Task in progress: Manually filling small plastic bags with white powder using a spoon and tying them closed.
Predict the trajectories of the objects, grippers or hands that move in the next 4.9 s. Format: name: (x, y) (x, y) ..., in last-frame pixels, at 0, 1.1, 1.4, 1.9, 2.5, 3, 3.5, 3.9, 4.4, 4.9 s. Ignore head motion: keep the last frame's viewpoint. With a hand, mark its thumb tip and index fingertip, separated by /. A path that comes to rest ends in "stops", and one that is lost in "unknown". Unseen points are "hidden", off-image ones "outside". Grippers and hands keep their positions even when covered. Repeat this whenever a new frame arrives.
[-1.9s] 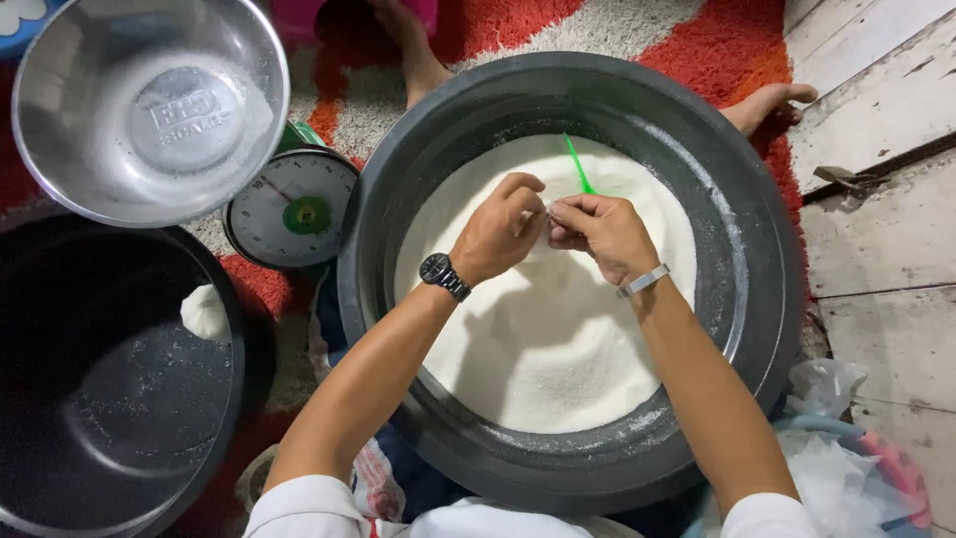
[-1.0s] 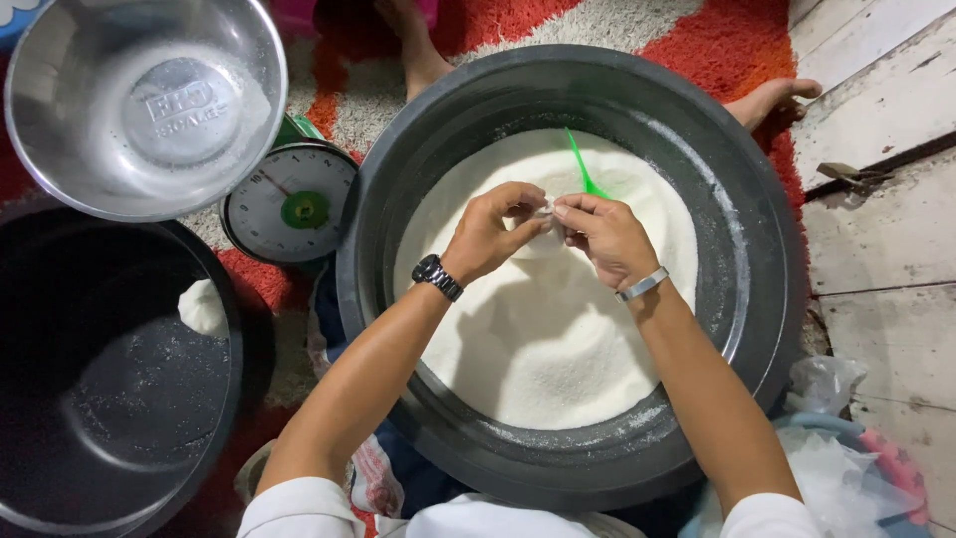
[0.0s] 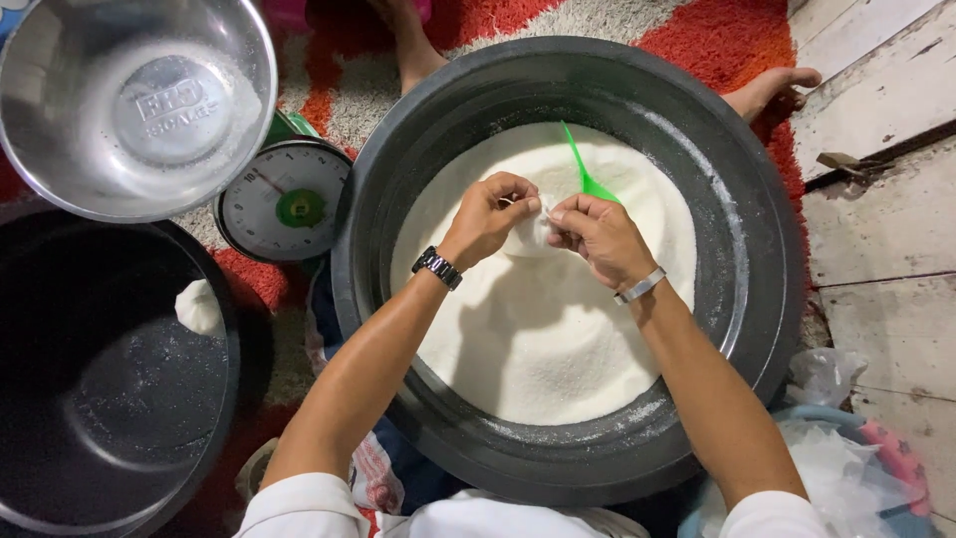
tied bag of white powder: (530, 236) (531, 235) (538, 226) (552, 189) (589, 186) (547, 200) (551, 200) (274, 218) (57, 287) (149, 272)
left hand: (537, 205)/(535, 202) (536, 202)/(535, 201) (537, 260)/(548, 187) (533, 174)/(546, 140) (508, 179)/(527, 170) (567, 219)/(530, 160) (573, 237)/(529, 162) (309, 233)/(193, 178) (88, 271)/outside (170, 266)/(123, 270)
right hand: (554, 215)/(552, 215) (548, 228)/(547, 229) (550, 222)/(548, 222) (523, 225)/(546, 174) (609, 198)/(603, 168) (648, 163)/(570, 169) (565, 215)/(561, 213) (586, 188)/(577, 200) (586, 187)/(579, 190) (624, 206)/(618, 210)

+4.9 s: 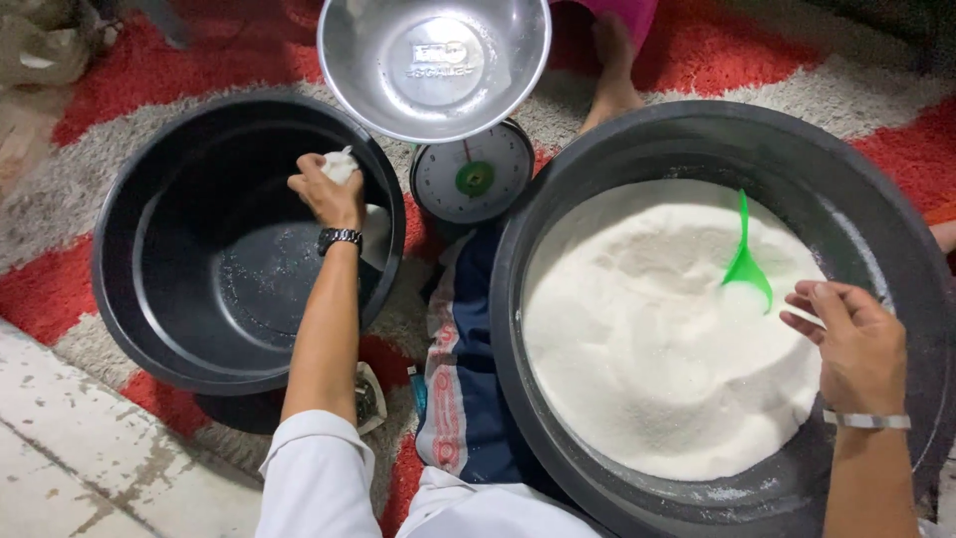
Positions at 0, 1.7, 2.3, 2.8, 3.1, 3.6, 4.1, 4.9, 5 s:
tied bag of white powder: (342, 170) (365, 176) stops
small clear plastic bag: hidden hidden (828, 224) (762, 255) (733, 261) (730, 267) (714, 255) (704, 266) (704, 262)
left hand: (354, 172)/(322, 160) (590, 289)/(603, 275) (738, 218)/(751, 200) (770, 235)/(739, 222) (726, 237)/(732, 226) (702, 238)/(716, 251) (681, 237)/(706, 243) (672, 249)/(709, 244) (671, 248)/(709, 239)

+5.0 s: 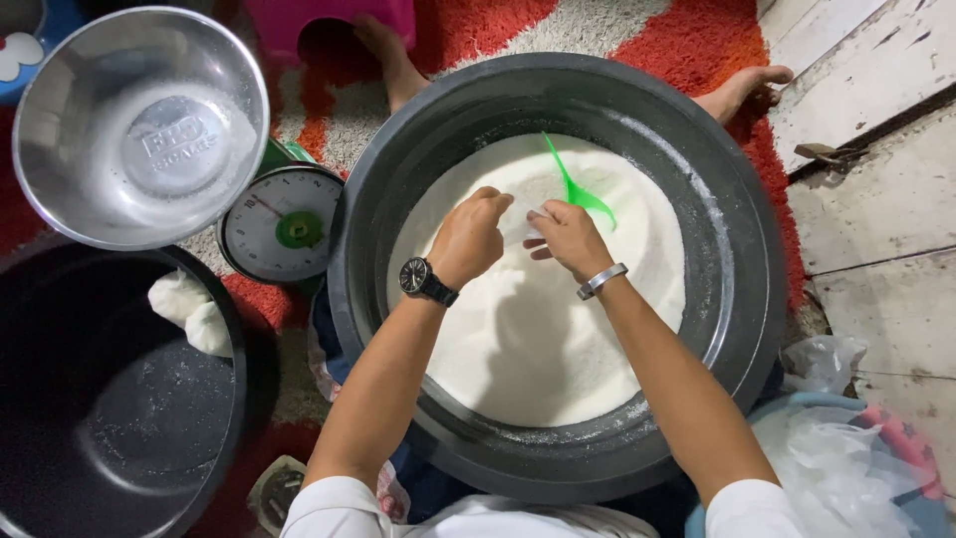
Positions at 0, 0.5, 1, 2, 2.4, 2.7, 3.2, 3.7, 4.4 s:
small clear plastic bag: (517, 224) (520, 214) (516, 199) (534, 201) (521, 197) (517, 201) (533, 221) (524, 218) (523, 219)
green plastic spoon: (568, 179) (560, 186) (575, 210) (563, 215) (608, 204) (662, 175) (634, 173) (620, 176) (621, 173)
left hand: (481, 227)/(508, 203) (484, 226)/(501, 184) (476, 207)/(493, 155) (509, 219)/(521, 169) (497, 221)/(505, 171) (483, 219)/(494, 184) (526, 225)/(532, 184) stops
right hand: (529, 216)/(532, 231) (568, 208)/(582, 175) (583, 226)/(574, 216) (552, 241)/(552, 234) (596, 212)/(594, 208) (658, 173)/(657, 170) (630, 172)/(628, 170) (610, 176)/(611, 172) (602, 173)/(603, 165)

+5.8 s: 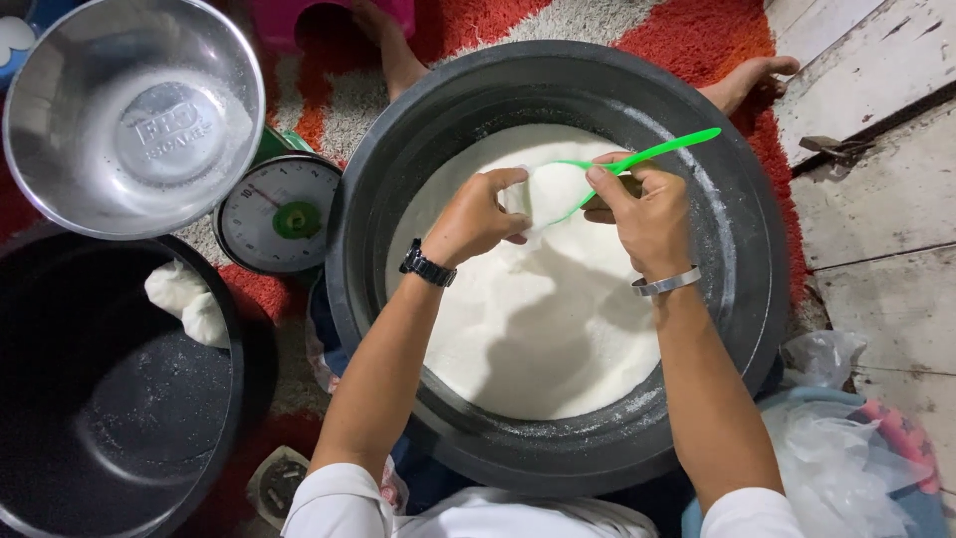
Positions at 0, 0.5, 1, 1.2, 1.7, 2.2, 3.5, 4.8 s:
green plastic spoon: (618, 167) (620, 167) (617, 166) (616, 166) (616, 165) (615, 165) (614, 167) (663, 149)
right hand: (596, 168)/(599, 165) (598, 166)/(601, 164) (596, 169)/(598, 164) (591, 171)/(596, 165) (589, 170)/(594, 169) (587, 171)/(594, 168) (583, 169)/(591, 167) (647, 147)/(653, 142)

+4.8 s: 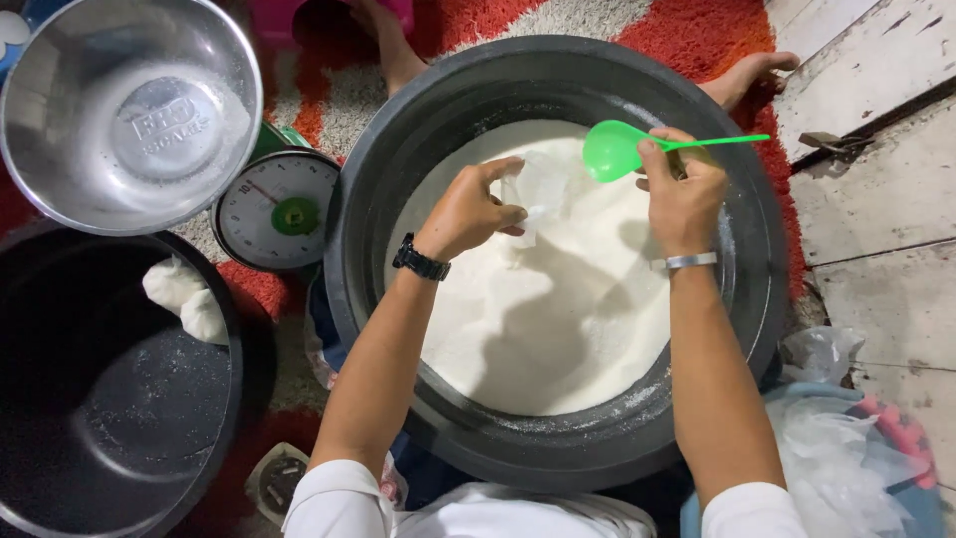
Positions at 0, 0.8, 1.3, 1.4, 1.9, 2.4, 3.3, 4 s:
small clear plastic bag: (533, 196) (533, 191) (531, 187) (532, 188) (526, 194) (513, 195) stops
green plastic spoon: (662, 145) (576, 216) (620, 193) (643, 179) (650, 153) (619, 159) stops
right hand: (645, 143)/(652, 137) (561, 239)/(562, 237) (608, 197)/(607, 194) (636, 176)/(635, 172) (653, 143)/(645, 142) (598, 156)/(599, 153) stops

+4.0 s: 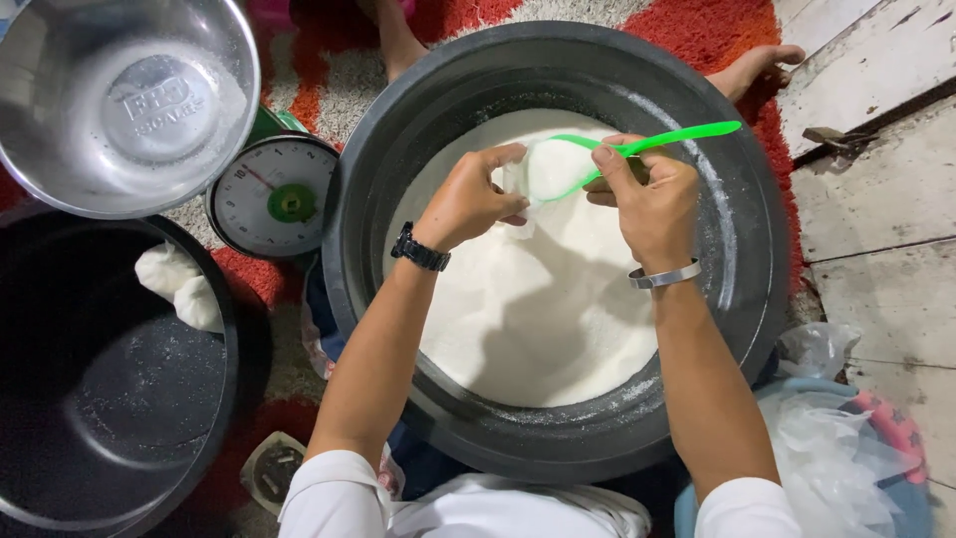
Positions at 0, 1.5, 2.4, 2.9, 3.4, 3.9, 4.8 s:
small clear plastic bag: (518, 184) (517, 184) (518, 183) (518, 184) (517, 183) (529, 181) (539, 177)
green plastic spoon: (626, 148) (624, 151) (623, 150) (622, 151) (618, 153) (603, 176) (598, 187)
right hand: (602, 147)/(605, 144) (599, 148)/(604, 146) (593, 150)/(602, 144) (592, 150)/(599, 146) (589, 153)/(601, 141) (569, 172)/(586, 146) (590, 192)/(592, 190)

